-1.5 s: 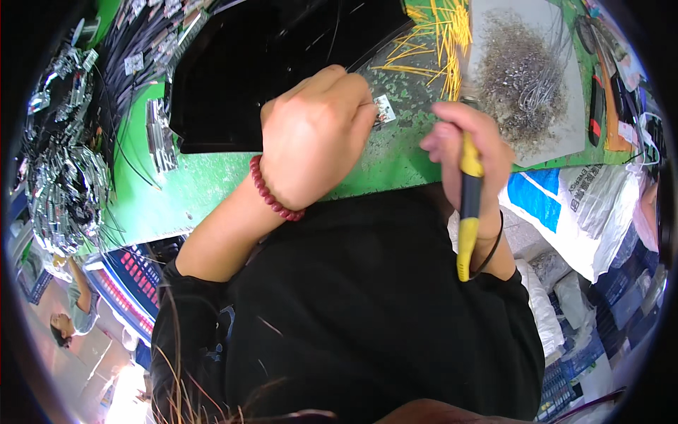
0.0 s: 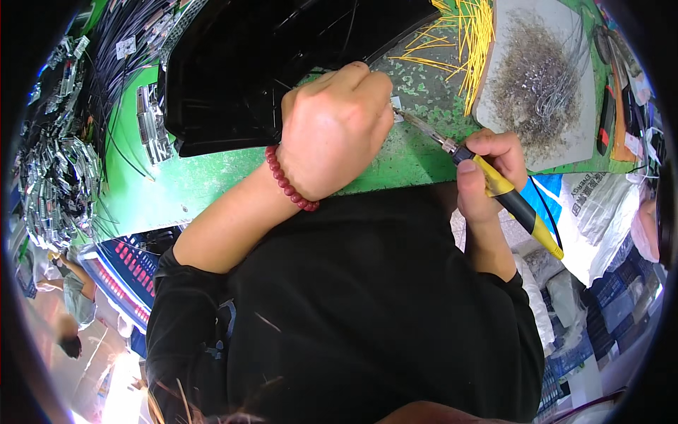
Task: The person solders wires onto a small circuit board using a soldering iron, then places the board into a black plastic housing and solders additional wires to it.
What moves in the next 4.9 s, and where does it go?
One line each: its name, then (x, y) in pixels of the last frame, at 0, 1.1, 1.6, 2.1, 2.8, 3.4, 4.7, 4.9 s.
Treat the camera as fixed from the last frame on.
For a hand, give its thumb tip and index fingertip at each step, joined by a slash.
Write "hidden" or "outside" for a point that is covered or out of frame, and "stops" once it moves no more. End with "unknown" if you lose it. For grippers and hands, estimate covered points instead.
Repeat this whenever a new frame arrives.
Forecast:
yellow and black soldering iron: (489, 178) (498, 171) (473, 162) (457, 129) (442, 142) (476, 172) (482, 152) (481, 153)
small white circuit board: (395, 107) (395, 111) (396, 111) (397, 109) (402, 119) (411, 114) (405, 108) (406, 105)
black plastic housing: (270, 58) (270, 58) (270, 58) (270, 58) (270, 58) (295, 20) (293, 41) (293, 41)
thin black wire: (349, 34) (349, 34) (349, 34) (349, 34) (379, 19) (375, 41) (353, 36) (352, 39)
left hand: (378, 99)/(372, 104) (376, 107)/(368, 113) (375, 106)/(371, 106) (375, 113)/(377, 101) (367, 101)/(421, 99) (380, 103)/(408, 96) (392, 115)/(384, 110) (397, 124)/(390, 117)
right hand: (457, 159)/(473, 146) (463, 158)/(496, 138) (435, 128)/(446, 101) (421, 99)/(433, 74) (417, 113)/(418, 94) (416, 150)/(441, 125) (426, 130)/(460, 91) (420, 133)/(459, 92)

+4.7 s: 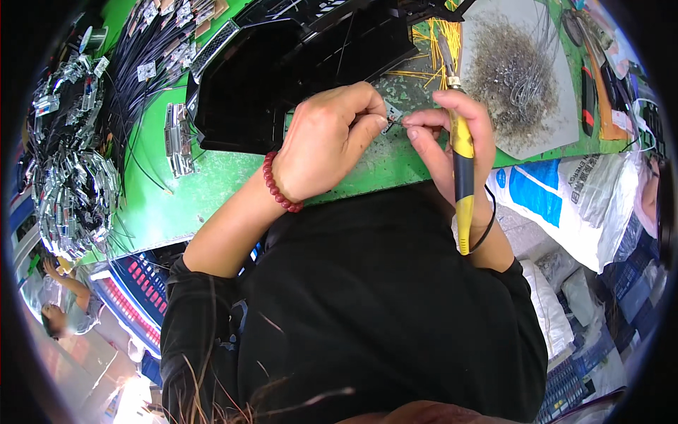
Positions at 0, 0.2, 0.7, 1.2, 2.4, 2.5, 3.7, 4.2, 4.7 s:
yellow and black soldering iron: (462, 143) (461, 144) (461, 143) (457, 139) (475, 182) (474, 182) (475, 179) (482, 169) (421, 124)
black plastic housing: (297, 64) (297, 64) (297, 64) (297, 64) (297, 64) (297, 64) (297, 64) (297, 64) (284, 56)
thin black wire: (342, 58) (342, 61) (342, 58) (342, 59) (350, 65) (349, 65) hidden (352, 65) (346, 40)
left hand: (381, 122)/(373, 117) (386, 128)/(379, 123) (385, 130)/(380, 127) (383, 133)/(378, 131) (372, 124)/(370, 123) (372, 124)/(370, 122) unknown
right hand: (412, 132)/(435, 93) (407, 134)/(433, 93) (405, 138)/(432, 94) (404, 141)/(418, 97) (451, 171)/(463, 157) (451, 171)/(463, 157) (448, 169)/(458, 156) (474, 163)/(480, 147) (399, 123)/(384, 122)

